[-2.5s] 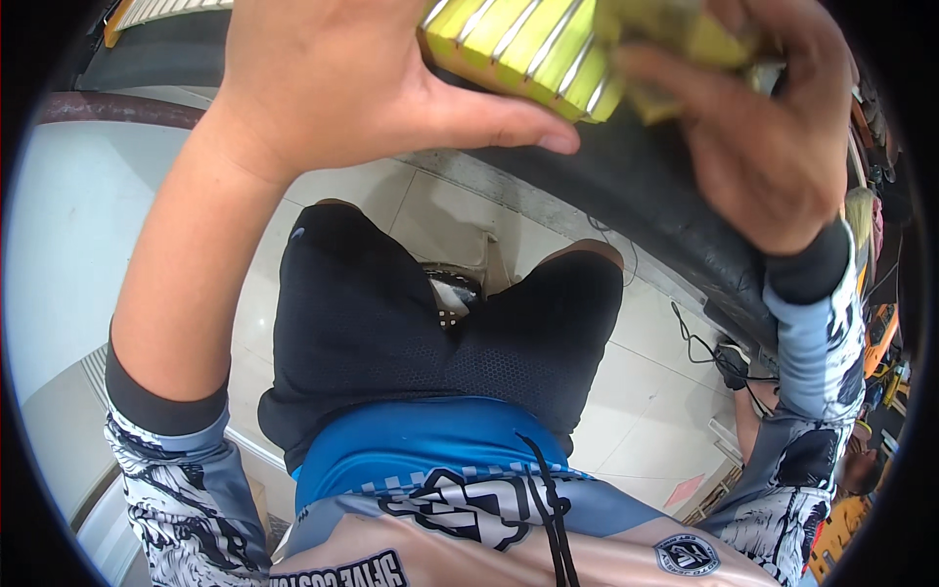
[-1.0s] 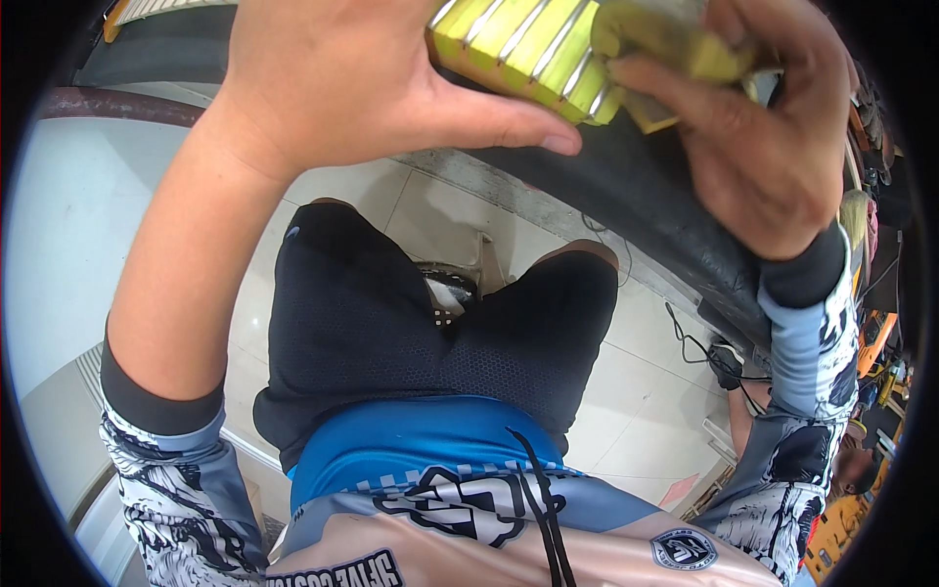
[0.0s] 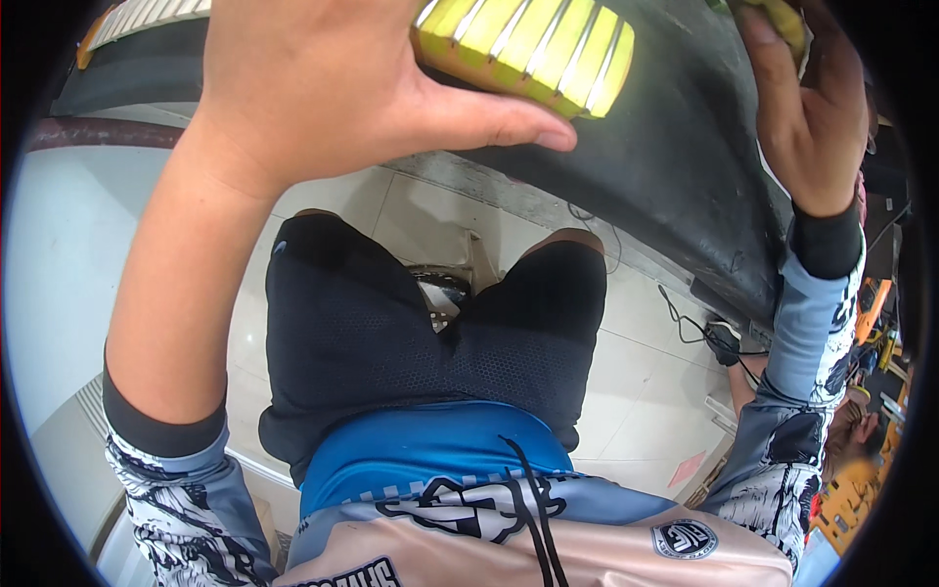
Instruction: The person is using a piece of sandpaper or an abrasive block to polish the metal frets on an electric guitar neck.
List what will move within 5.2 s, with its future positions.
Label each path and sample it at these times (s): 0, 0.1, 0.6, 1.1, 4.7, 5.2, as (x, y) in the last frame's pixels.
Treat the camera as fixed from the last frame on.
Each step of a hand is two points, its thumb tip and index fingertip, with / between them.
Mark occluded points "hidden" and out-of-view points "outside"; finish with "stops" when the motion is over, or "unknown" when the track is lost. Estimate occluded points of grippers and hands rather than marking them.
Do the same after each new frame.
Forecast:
guitar neck with yellow-taped end: (433, 22) (440, 18) outside outside hidden hidden
yellow worn sanding sponge: (775, 26) (766, 46) (762, 83) (811, 46) hidden hidden
left hand: (525, 124)/outside (522, 118)/outside (574, 52)/outside (686, 26)/outside unknown
right hand: (748, 17)/outside (747, 41)/(764, 2) (771, 101)/(727, 21) (790, 57)/(786, 20) unknown

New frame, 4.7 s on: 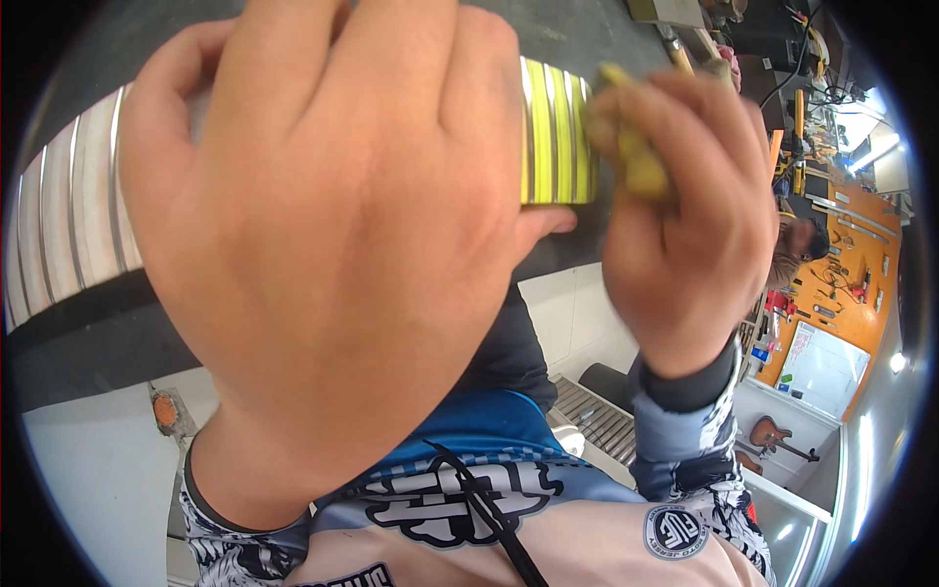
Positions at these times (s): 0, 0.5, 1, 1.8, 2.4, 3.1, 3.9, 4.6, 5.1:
guitar neck with yellow-taped end: hidden hidden hidden (154, 249) (148, 261) (184, 228) (199, 228) (196, 227) (204, 224)
yellow worn sanding sponge: (634, 139) (622, 117) (606, 155) (591, 161) (582, 171) (586, 198) (581, 256) (587, 222) (586, 246)
right hand: (653, 173)/(623, 111) (635, 144)/(604, 85) (628, 162)/(595, 98) (601, 189)/(582, 126) (586, 174)/(570, 114) (596, 206)/(583, 155) (578, 233)/(586, 188) (587, 220)/(591, 168) (588, 226)/(587, 172)

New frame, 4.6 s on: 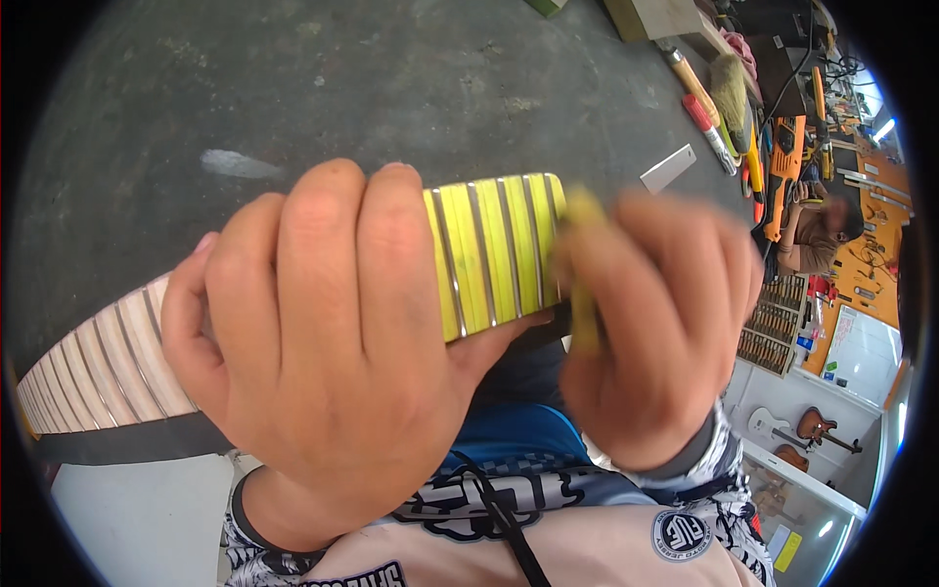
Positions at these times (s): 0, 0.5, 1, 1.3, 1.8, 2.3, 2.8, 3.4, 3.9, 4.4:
guitar neck with yellow-taped end: (257, 311) (261, 305) (261, 304) (252, 309) (247, 318) (240, 319) (236, 321) (227, 322) stops
yellow worn sanding sponge: (581, 271) (584, 292) (565, 194) (565, 217) (611, 333) (618, 301) (549, 285) (562, 271) (566, 293) (555, 303)
left hand: (505, 276)/(380, 177) (492, 267)/(380, 176) (492, 269)/(384, 174) (496, 271)/(380, 179) (482, 292)/(371, 188) (490, 316)/(360, 188) (500, 296)/(360, 192) (513, 301)/(359, 207) unknown
right hand: (584, 267)/(579, 224) (587, 270)/(576, 228) (580, 219)/(566, 177) (576, 240)/(567, 197) (592, 343)/(602, 305) (591, 308)/(625, 248) (556, 288)/(537, 206) (545, 263)/(542, 198) (559, 278)/(545, 208) (554, 279)/(544, 217)

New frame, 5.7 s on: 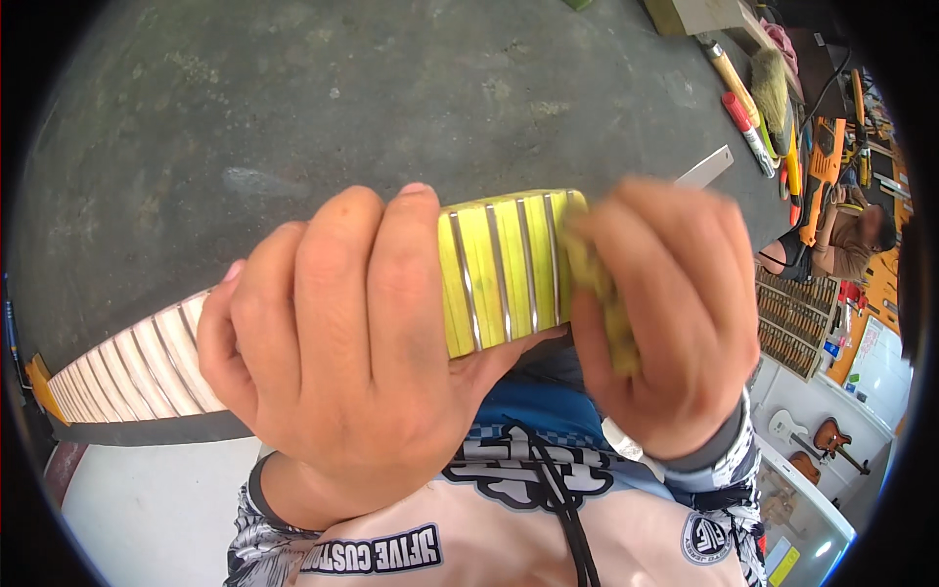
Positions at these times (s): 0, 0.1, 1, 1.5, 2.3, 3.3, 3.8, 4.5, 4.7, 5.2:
guitar neck with yellow-taped end: (264, 330) (273, 329) (250, 348) (182, 399) (185, 386) (215, 364) (244, 333) (272, 330) (280, 323) (284, 324)
yellow worn sanding sponge: (596, 286) (603, 324) (599, 330) (684, 141) stops
small gray sandpaper piece: hidden hidden hidden hidden hidden (800, 26) (809, 242) (629, 223) (627, 230) (637, 248)
left hand: (541, 300)/(398, 199) (545, 303)/(403, 197) (522, 303)/(410, 189) (507, 278)/(508, 165) (489, 306)/(488, 191) (466, 331)/(441, 248) (540, 283)/(546, 182) (575, 301)/(509, 172) (575, 295)/(508, 173) (578, 289)/(506, 167)
right hand: (595, 269)/(589, 213) (603, 279)/(599, 228) (639, 335)/(666, 278) (658, 271)/(731, 166) (828, 135)/(826, 128) (810, 27)/(812, 33) (811, 235)/(810, 207) (589, 220)/(601, 224) (588, 224)/(594, 235) (591, 212)/(607, 229)

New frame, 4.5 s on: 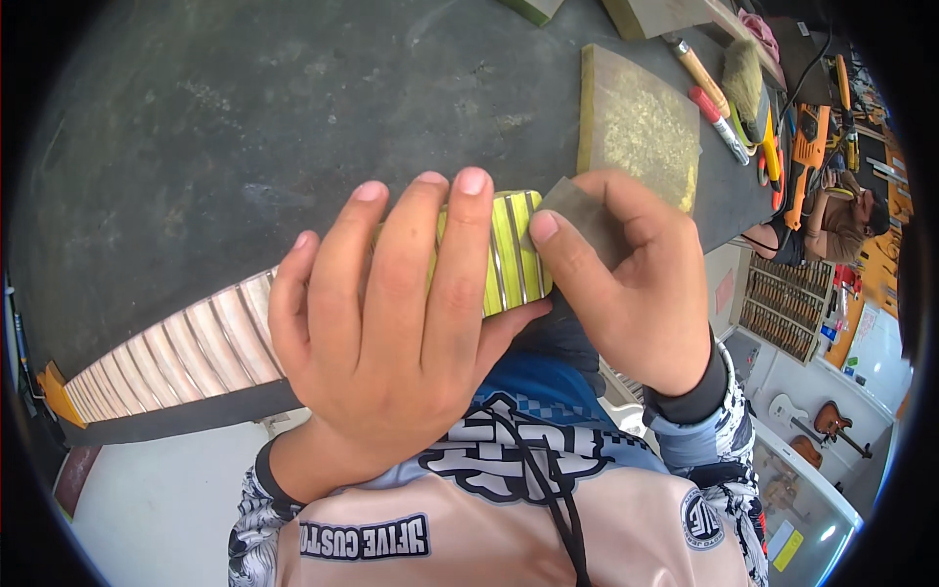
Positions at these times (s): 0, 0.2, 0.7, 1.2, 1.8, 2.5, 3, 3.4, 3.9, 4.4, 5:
small gray sandpaper piece: (584, 217) (581, 222) (586, 236) (584, 199) (584, 254) (581, 235) (580, 246) (591, 220) (586, 231) (579, 276) (580, 275)
left hand: (537, 291)/(459, 182) (537, 286)/(459, 182) (540, 280)/(458, 178) (527, 286)/(446, 175) (530, 285)/(440, 174) (524, 284)/(444, 172) (490, 280)/(441, 170) (485, 276)/(447, 170) (484, 276)/(450, 168) (495, 279)/(443, 170) (510, 281)/(449, 172)
right hand: (543, 217)/(559, 220) (546, 221)/(555, 230) (546, 210)/(565, 224) (532, 204)/(562, 213) (535, 236)/(570, 249) (535, 224)/(576, 235) (536, 227)/(569, 237) (535, 193)/(571, 211) (545, 213)/(575, 226) (542, 234)/(578, 250) (541, 247)/(573, 258)

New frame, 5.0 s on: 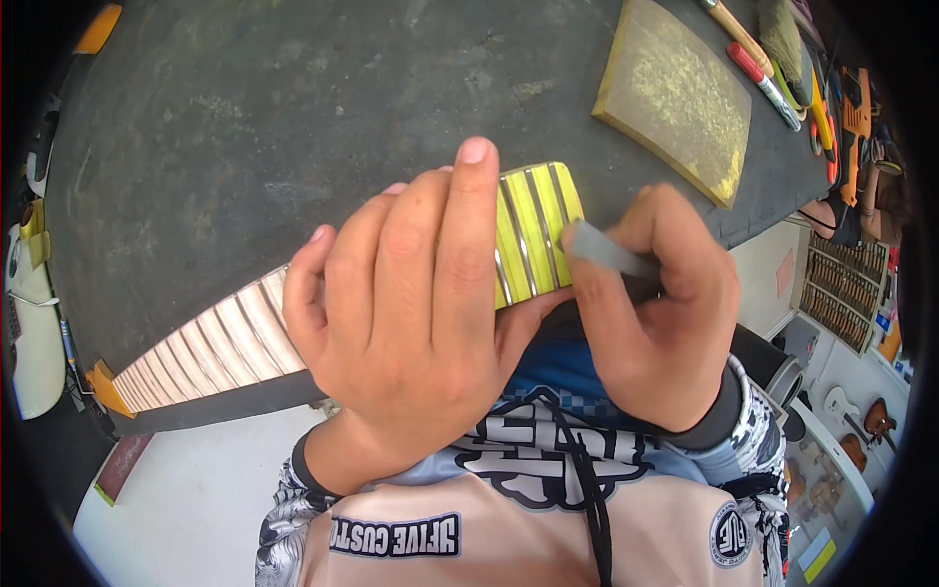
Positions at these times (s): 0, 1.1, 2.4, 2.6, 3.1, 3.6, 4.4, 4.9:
guitar neck with yellow-taped end: (286, 318) (245, 357) (232, 361) (232, 361) (232, 361) (232, 361) hidden hidden
small gray sandpaper piece: (612, 252) (854, 201) (863, 282) (863, 282) (863, 282) (863, 282) (863, 282) hidden
left hand: (546, 262)/(459, 149) (534, 251)/(532, 161) (539, 267)/(502, 174) (518, 285)/(440, 197) (538, 266)/(456, 164) (507, 242)/(494, 183) (465, 273)/(405, 170) unknown
right hand: (574, 224)/(610, 235) (776, 144)/(794, 119) unknown

